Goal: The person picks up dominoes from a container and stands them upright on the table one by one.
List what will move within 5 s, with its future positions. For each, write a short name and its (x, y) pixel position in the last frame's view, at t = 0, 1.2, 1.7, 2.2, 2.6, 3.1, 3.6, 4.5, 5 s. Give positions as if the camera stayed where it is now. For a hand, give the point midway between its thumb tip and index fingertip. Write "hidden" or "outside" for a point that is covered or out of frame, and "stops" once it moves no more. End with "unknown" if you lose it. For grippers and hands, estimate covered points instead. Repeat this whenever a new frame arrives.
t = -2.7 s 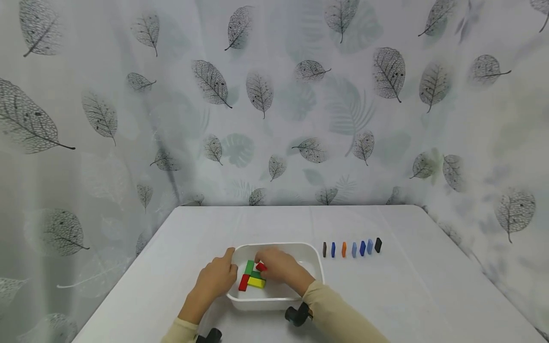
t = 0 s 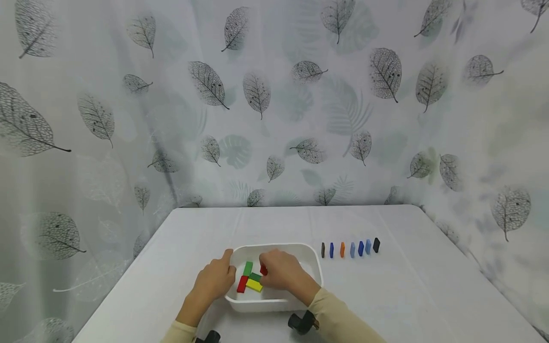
red domino: (263, 270) (270, 260) (273, 257) (279, 251) (289, 243) (300, 235) (315, 225) (339, 219) (350, 218)
right hand: (265, 277) (269, 266) (272, 265) (278, 257) (288, 250) (302, 242) (317, 232) (340, 222) (351, 220)

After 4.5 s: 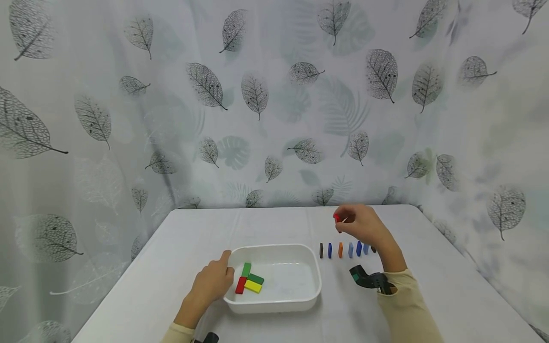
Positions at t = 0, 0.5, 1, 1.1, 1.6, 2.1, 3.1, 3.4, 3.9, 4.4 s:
red domino: (337, 219) (348, 218) (358, 218) (360, 217) (370, 219) (376, 221) (384, 230) (384, 232) (385, 237) (385, 241)
right hand: (338, 223) (349, 220) (358, 220) (360, 220) (370, 221) (377, 222) (386, 231) (387, 233) (388, 238) (388, 241)

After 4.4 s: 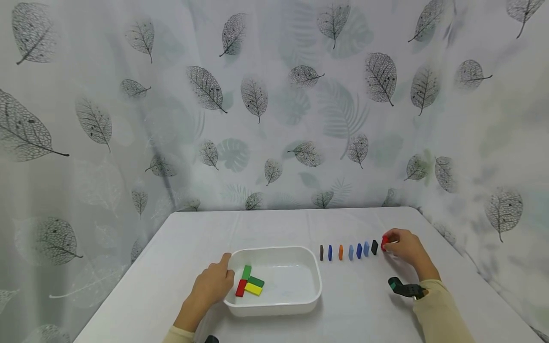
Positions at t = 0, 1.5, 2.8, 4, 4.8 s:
right hand: (388, 243) (388, 245) (289, 250) (253, 280) (254, 284)

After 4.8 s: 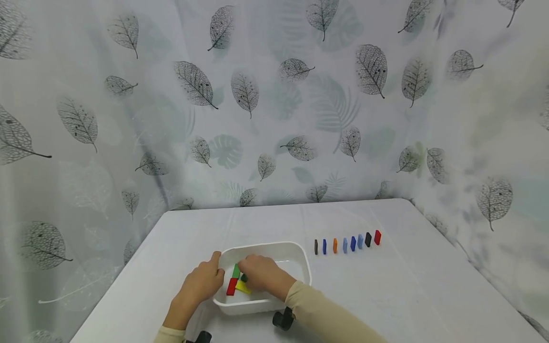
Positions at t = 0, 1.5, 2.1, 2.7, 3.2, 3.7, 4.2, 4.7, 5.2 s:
dark green domino: (244, 277) (245, 277) (248, 274) (255, 267) (258, 263) (263, 259) (277, 251) (287, 246) (304, 235)
right hand: (248, 281) (249, 282) (248, 278) (254, 271) (258, 268) (263, 264) (277, 258) (288, 253) (305, 241)

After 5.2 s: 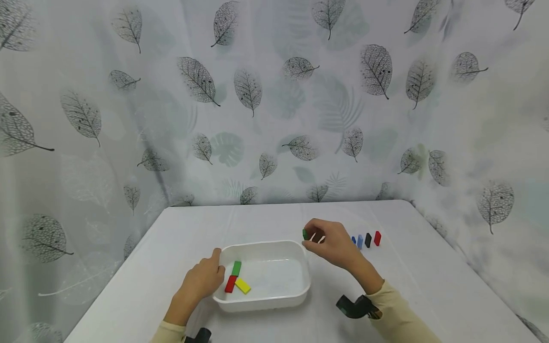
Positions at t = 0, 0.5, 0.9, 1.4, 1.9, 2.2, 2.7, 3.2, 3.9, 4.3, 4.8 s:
dark green domino: (306, 234) (324, 227) (334, 225) (347, 222) (358, 220) (365, 219) (378, 220) (385, 222) (388, 227) (388, 229) (389, 233)
right hand: (306, 240) (323, 233) (335, 231) (347, 227) (358, 225) (365, 224) (377, 222) (386, 224) (389, 229) (389, 231) (391, 236)

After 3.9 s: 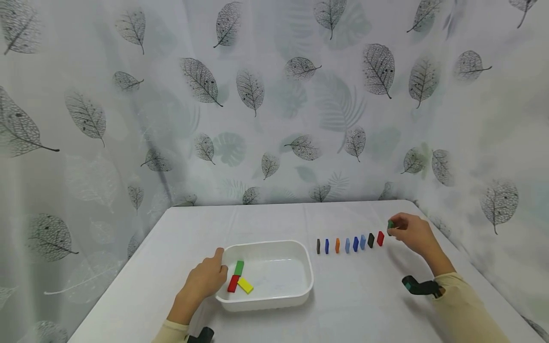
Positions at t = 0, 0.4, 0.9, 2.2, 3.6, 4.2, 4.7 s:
dark green domino: (390, 227) (390, 229) (392, 234) (390, 235) hidden (389, 238) (389, 238)
right hand: (391, 229) (392, 231) (393, 236) (394, 238) (356, 218) (290, 243) (265, 254)

